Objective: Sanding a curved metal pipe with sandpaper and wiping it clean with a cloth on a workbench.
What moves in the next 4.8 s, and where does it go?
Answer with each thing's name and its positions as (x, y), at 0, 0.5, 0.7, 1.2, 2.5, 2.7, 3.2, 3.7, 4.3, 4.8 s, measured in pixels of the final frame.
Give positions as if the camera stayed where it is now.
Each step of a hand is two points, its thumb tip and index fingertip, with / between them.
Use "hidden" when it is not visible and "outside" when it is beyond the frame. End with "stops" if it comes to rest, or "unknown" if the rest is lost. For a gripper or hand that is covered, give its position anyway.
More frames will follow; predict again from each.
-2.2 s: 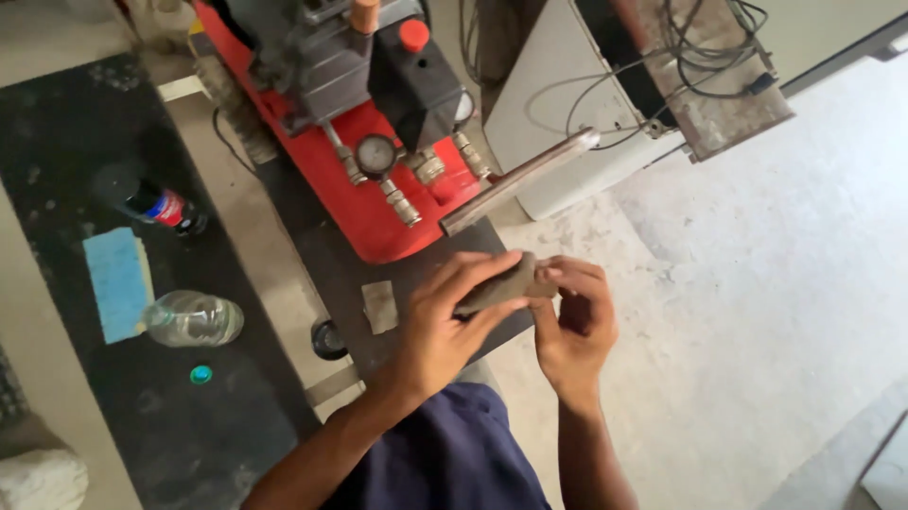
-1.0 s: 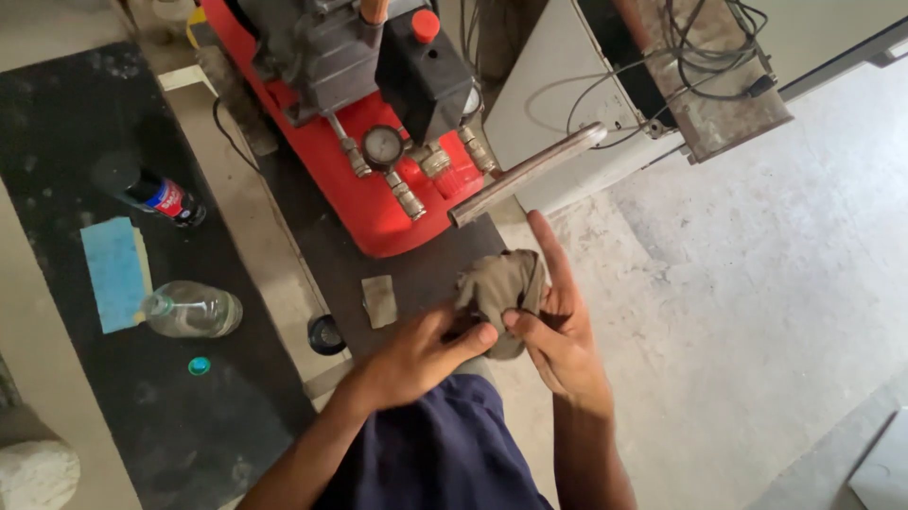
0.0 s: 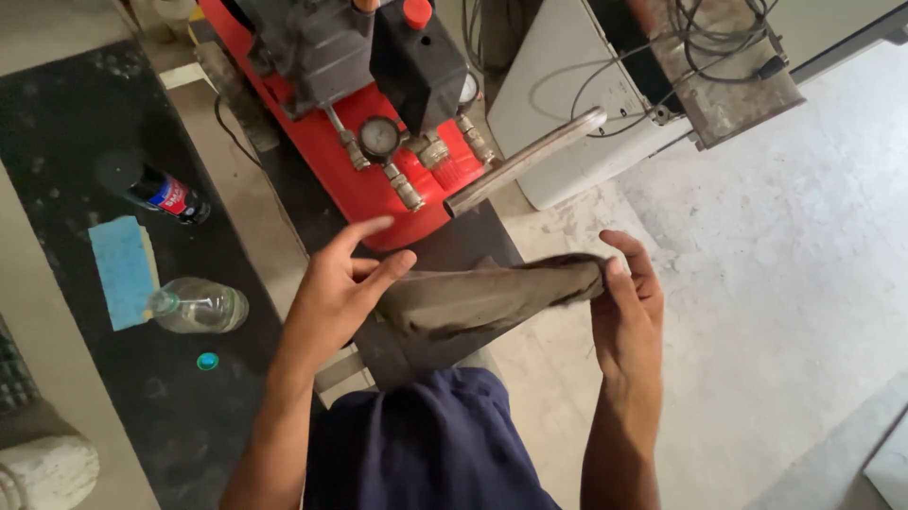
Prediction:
olive-brown cloth: (485, 297) (508, 251) (515, 266) (518, 319) (526, 332) (515, 318) (485, 316) (504, 327) (506, 283) (500, 315)
left hand: (416, 261)/(393, 228) (407, 247)/(412, 235) (420, 255)/(422, 244) (421, 303)/(427, 286) (431, 309)/(440, 328) (424, 290)/(451, 254) (479, 276)/(450, 264) (528, 300)/(504, 301) (530, 315)/(503, 267) (506, 339)/(503, 268)
right hand: (606, 269)/(602, 239) (617, 267)/(619, 249) (618, 268)/(620, 262) (633, 300)/(647, 276) (601, 326)/(589, 296) (623, 329)/(589, 286) (547, 340)/(543, 311) (546, 284)/(496, 280) (561, 281)/(504, 261) (532, 279)/(505, 276)

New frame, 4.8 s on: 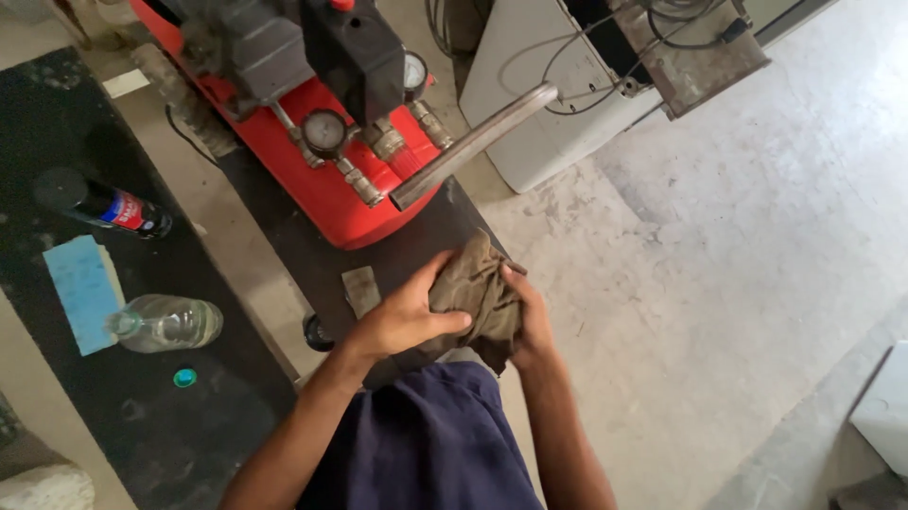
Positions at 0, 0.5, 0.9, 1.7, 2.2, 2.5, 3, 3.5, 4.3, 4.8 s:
olive-brown cloth: (475, 297) (499, 278) (467, 288) (510, 121) (541, 64) (531, 85) (518, 111) (482, 135) (506, 65) (503, 79)
left hand: (479, 322)/(472, 249) (477, 290)/(480, 264) (444, 245)/(463, 241) (327, 148)/(358, 59) (406, 100)/(436, 8) (425, 93)/(452, 16) (434, 84)/(465, 34) (465, 58)/(473, 36) (320, 88)/(410, 9) (213, 155)/(336, 46)
right hand: (506, 258)/(480, 257) (533, 261)/(538, 257) (523, 269)/(488, 263) (420, 226)/(385, 160) (592, 97)/(514, 77) (607, 94)/(544, 61) (594, 88)/(522, 94) (508, 126)/(472, 142) (598, 55)/(535, 66) (432, 177)/(384, 172)

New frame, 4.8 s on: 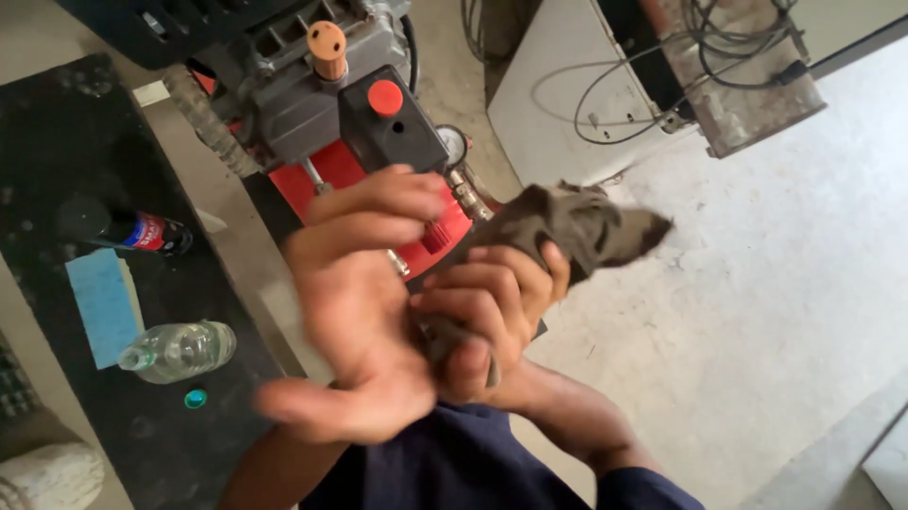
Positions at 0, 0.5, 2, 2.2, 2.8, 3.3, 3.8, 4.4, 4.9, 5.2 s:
olive-brown cloth: (565, 234) (301, 501) (557, 225) (523, 251) (369, 399) (628, 304) (474, 202) (514, 195) (518, 225) (635, 188)
left hand: (255, 420)/(395, 243) (242, 458)/(260, 405) (519, 210)/(565, 194) (476, 243)/(521, 237) (303, 392)/(338, 350) (653, 327)/(595, 275) (602, 173)/(582, 173) (538, 174)/(532, 181) (546, 202)/(536, 185) (620, 162)/(610, 175)
right hand: (482, 354)/(424, 301) (322, 409)/(294, 438) (684, 111)/(607, 48) (698, 123)/(620, 55) (703, 162)/(639, 106) (721, 288)/(665, 264) (754, 319)/(696, 319) (724, 217)/(657, 233) (693, 96)/(627, 127) (618, 106)/(564, 149)

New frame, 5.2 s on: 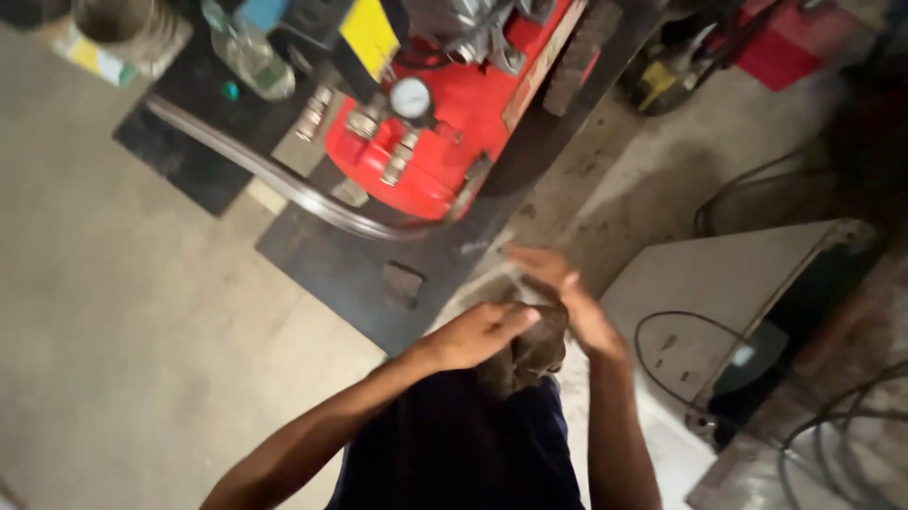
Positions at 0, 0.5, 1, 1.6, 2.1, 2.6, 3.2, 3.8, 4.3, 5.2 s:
olive-brown cloth: (522, 347) (515, 300) (474, 185) (409, 241) (494, 188) (491, 164) (493, 171) (472, 263) (478, 245) (379, 252)
left hand: (533, 313)/(532, 321) (452, 278)/(444, 271) (386, 101)/(338, 60) (393, 128)/(348, 34) (415, 140)/(354, 50) (381, 158)/(360, 75) (380, 144)/(366, 84) (381, 132)/(382, 95) (314, 216)/(339, 132) (357, 198)/(341, 187)
right hand: (574, 270)/(524, 253) (525, 268)/(518, 273) (501, 206)/(472, 193) (486, 248)/(426, 216) (509, 190)/(501, 179) (523, 171)/(494, 168) (534, 186)/(486, 169) (492, 263)/(468, 226) (485, 222)/(486, 205) (428, 342)/(432, 333)

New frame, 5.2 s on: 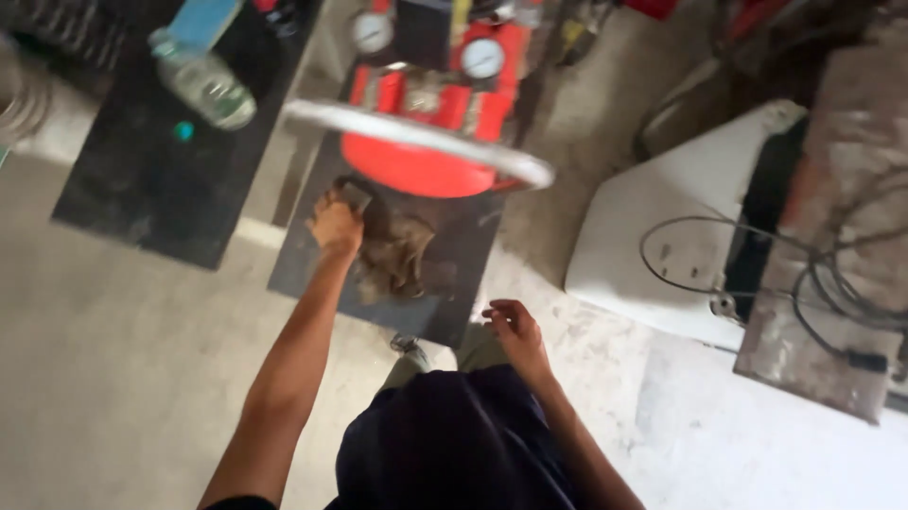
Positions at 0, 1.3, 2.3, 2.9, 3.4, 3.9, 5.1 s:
small pale sandpaper piece with blue back: (350, 197) (522, 159) (526, 167) (523, 172) (530, 130) (495, 188) hidden
left hand: (361, 205)/(338, 200) (445, 223)/(441, 217) (554, 52)/(526, 27) (552, 45)/(522, 34) (556, 33)/(531, 21) (560, 15)/(526, 10) (545, 31)/(519, 27)
right hand: (495, 312)/(491, 304) (541, 163)/(526, 129) (535, 155)/(523, 134) (532, 161)/(518, 145) (533, 139)/(522, 122) (540, 171)/(518, 157) (528, 161)/(529, 135)

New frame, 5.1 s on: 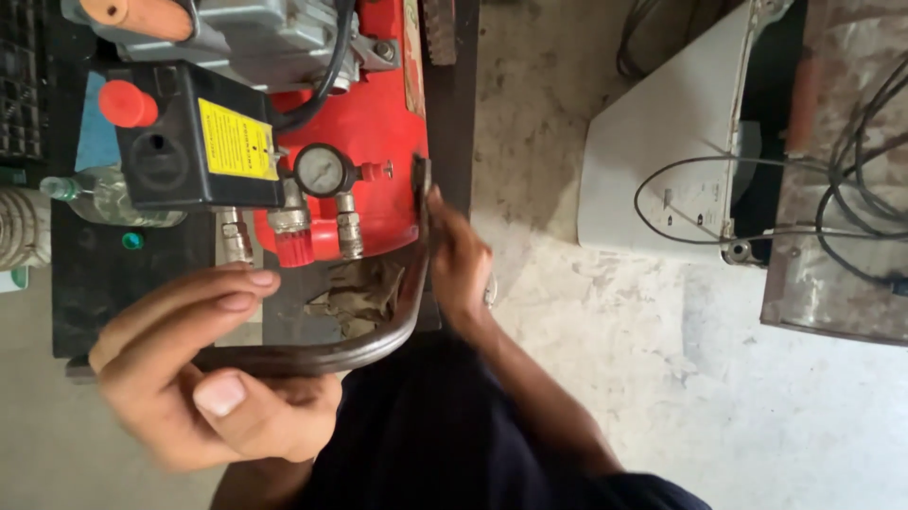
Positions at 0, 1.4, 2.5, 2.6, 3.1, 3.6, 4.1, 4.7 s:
small pale sandpaper piece with blue back: hidden (424, 270) (417, 286) (423, 290) (423, 284) (454, 262) (442, 293) (428, 296)
left hand: (213, 376)/(228, 309) (279, 397)/(271, 293) (269, 388)/(280, 281) (268, 391)/(279, 285) (285, 398)/(290, 289) (311, 399)/(298, 294) (297, 385)/(278, 294) (138, 465)/(127, 394)
right hand: (442, 223)/(434, 196) (444, 313)/(427, 295) (445, 333)/(428, 299) (445, 333)/(424, 311) (447, 331)/(426, 297) (454, 301)/(444, 283) (453, 331)/(434, 312) (444, 347)/(432, 326)

